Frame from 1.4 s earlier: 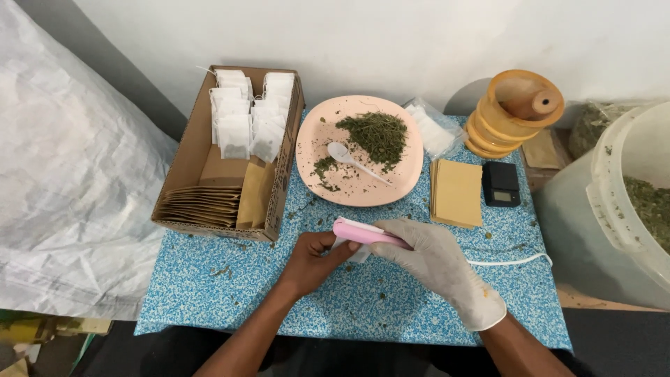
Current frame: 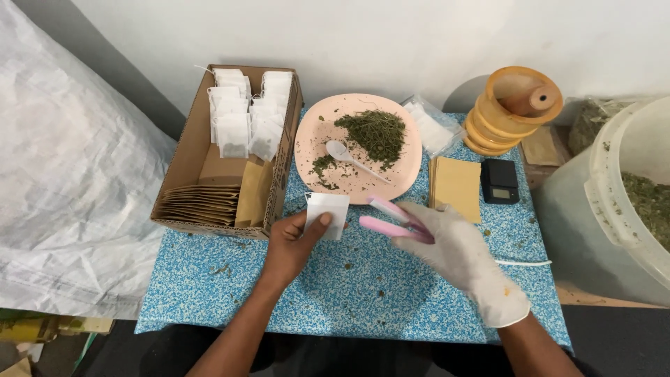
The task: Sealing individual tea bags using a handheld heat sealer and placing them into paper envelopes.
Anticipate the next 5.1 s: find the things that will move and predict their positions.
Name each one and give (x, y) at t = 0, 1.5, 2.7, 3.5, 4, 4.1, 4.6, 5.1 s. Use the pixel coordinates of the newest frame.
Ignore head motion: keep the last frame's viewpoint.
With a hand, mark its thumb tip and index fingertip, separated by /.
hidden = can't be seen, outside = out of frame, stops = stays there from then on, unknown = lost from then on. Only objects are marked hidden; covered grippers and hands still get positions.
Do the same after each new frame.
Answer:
pink handheld heat sealer: (398, 223) (408, 250) stops
white tea bag: (327, 216) (335, 214) (335, 217) (344, 225) (362, 242) (362, 244) (373, 256) (373, 259)
brown paper envelope: (457, 188) (457, 188) (459, 180) (439, 191) (398, 234) (392, 238) (382, 244) (373, 250)
left hand: (329, 215)/(335, 213) (342, 215)/(346, 219) (341, 218)/(345, 218) (344, 234)/(352, 217) (360, 247)/(369, 243) (361, 250)/(371, 242) (368, 261)/(379, 253) (369, 264)/(379, 259)
right hand: (394, 245)/(398, 209) (457, 226)/(463, 195) (479, 194)/(480, 193) (483, 190)/(462, 184) (419, 218)/(407, 219) (413, 222)/(404, 221) (398, 231)/(383, 233) (393, 234)/(379, 233)

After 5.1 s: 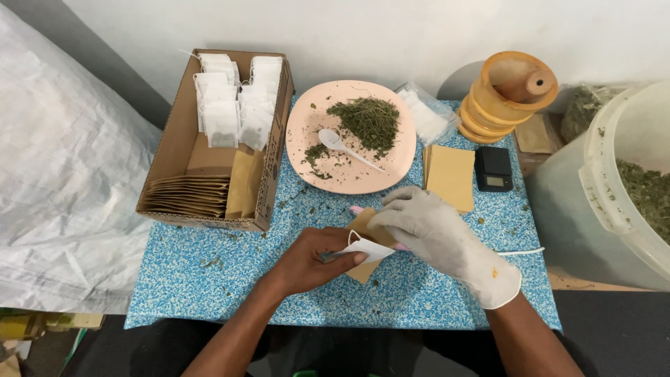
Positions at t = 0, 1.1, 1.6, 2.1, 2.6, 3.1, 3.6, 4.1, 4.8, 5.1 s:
white tea bag: (367, 250) (354, 244) (353, 249) (423, 202) (387, 248) hidden hidden hidden hidden hidden
brown paper envelope: (367, 241) (361, 259) (358, 248) (342, 226) (343, 243) (344, 247) (343, 261) (345, 262) (359, 258) (355, 257)
left hand: (364, 256)/(374, 250) (357, 254)/(366, 251) (359, 249)/(370, 244) (336, 232)/(343, 226) (341, 248)/(334, 254) (351, 244)/(340, 237) (344, 242)/(337, 245) (342, 241)/(336, 241) (359, 261)/(350, 247) (368, 288)/(370, 220)
right hand: (387, 225)/(373, 224) (360, 244)/(342, 216) (364, 245)/(337, 246) (434, 202)/(417, 196) (361, 247)/(394, 255) (352, 250)/(382, 251) (349, 257)/(372, 265) (355, 264)/(364, 259) (367, 248)/(384, 256) (379, 253)/(388, 263)

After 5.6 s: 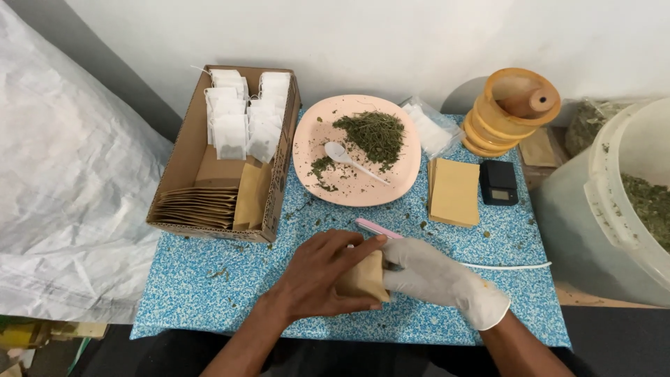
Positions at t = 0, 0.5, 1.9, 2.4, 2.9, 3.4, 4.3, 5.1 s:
white tea bag: hidden hidden hidden hidden (414, 223) (401, 227) (390, 226) (379, 227)
brown paper envelope: (362, 275) (366, 278) (374, 268) (367, 254) (358, 245) (363, 249) (358, 245) (354, 237)
left hand: (377, 309)/(381, 241) (386, 313)/(385, 243) (383, 297)/(381, 236) (375, 281)/(370, 224) (367, 272)/(356, 212) (376, 280)/(363, 214) (374, 278)/(355, 210) (368, 260)/(346, 205)
right hand: (379, 284)/(396, 284) (365, 278)/(355, 269) (376, 257)/(362, 227) (392, 248)/(377, 236) (420, 218)/(413, 202) (406, 222)/(397, 208) (394, 219)/(386, 204) (384, 227)/(381, 217)

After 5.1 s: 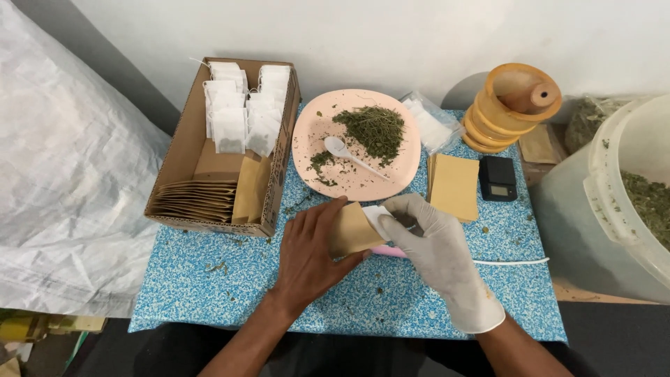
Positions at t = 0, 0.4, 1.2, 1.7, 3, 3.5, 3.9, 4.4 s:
brown paper envelope: (352, 230) (352, 229) (349, 228) (350, 229) (339, 270) (341, 270) (341, 268) (346, 271)
left hand: (366, 253)/(344, 198) (365, 251)/(345, 200) (362, 244)/(344, 200) (363, 244)/(346, 202) (364, 289)/(381, 250) (357, 287)/(378, 254) (358, 285)/(376, 251) (353, 289)/(375, 254)
right hand: (383, 220)/(379, 210) (378, 218)/(373, 212) (382, 222)/(369, 216) (363, 230)/(361, 222) (354, 283)/(357, 281) (360, 281)/(356, 284) (355, 287)/(357, 285) (362, 284)/(353, 275)

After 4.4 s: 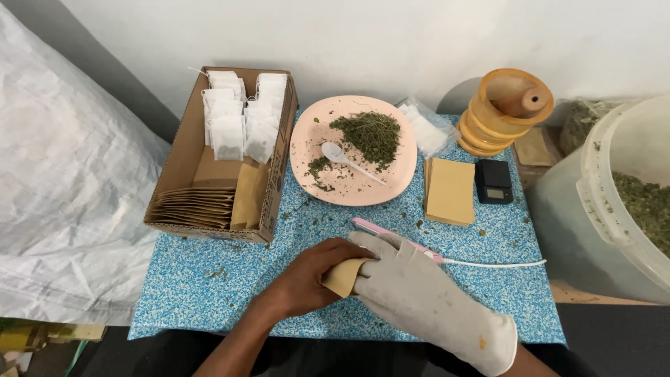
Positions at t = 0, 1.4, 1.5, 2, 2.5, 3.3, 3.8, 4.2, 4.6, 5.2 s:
brown paper envelope: (344, 275) (341, 270) (342, 270) (339, 267) (323, 249) (345, 246) (346, 252) (348, 255) (348, 260) (349, 271)
left hand: (352, 293)/(373, 258) (358, 284)/(371, 253) (361, 287)/(374, 254) (361, 277)/(377, 243) (323, 240)/(345, 204) (338, 254)/(348, 232) (340, 252)/(307, 273) (337, 249)/(305, 270) (336, 248)/(301, 267) (335, 249)/(343, 252)
right hand: (360, 288)/(351, 280) (359, 280)/(369, 285) (359, 278)/(370, 287) (353, 274)/(342, 263) (364, 271)/(361, 260) (353, 258)/(345, 236) (354, 266)/(342, 243) (354, 261)/(344, 243) (354, 260)/(349, 255) (353, 257)/(352, 268)

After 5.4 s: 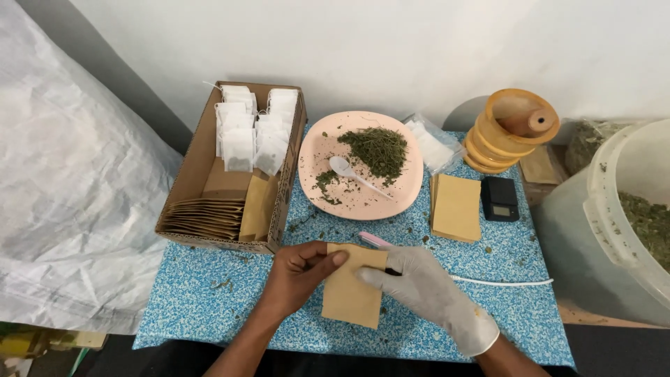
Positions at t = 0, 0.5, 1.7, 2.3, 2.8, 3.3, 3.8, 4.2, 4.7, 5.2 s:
pink handheld heat sealer: (378, 242) (378, 242) (378, 242) (435, 233) (391, 243) (388, 242) (386, 243) (384, 247) (372, 260) (370, 263)
brown paper envelope: (354, 285) (353, 295) (342, 239) (342, 236) (362, 261) (361, 265) (362, 267) (365, 269) (362, 272) hidden
left hand: (340, 258)/(350, 254) (340, 259)/(352, 255) (330, 242)/(303, 266) (323, 237)/(315, 261) (344, 255)/(358, 255) (346, 258)/(358, 261) (347, 259)/(359, 264) (347, 260)/(351, 233) (359, 272)/(364, 249) (361, 274)/(373, 265)
right hand: (359, 272)/(374, 290) (364, 262)/(388, 281) (382, 288)/(399, 245) (433, 252)/(423, 233) (391, 265)/(389, 234) (390, 263)/(383, 233) (389, 262)/(385, 239) (387, 263)/(384, 240) (373, 276)/(373, 255) (371, 277)/(374, 260)

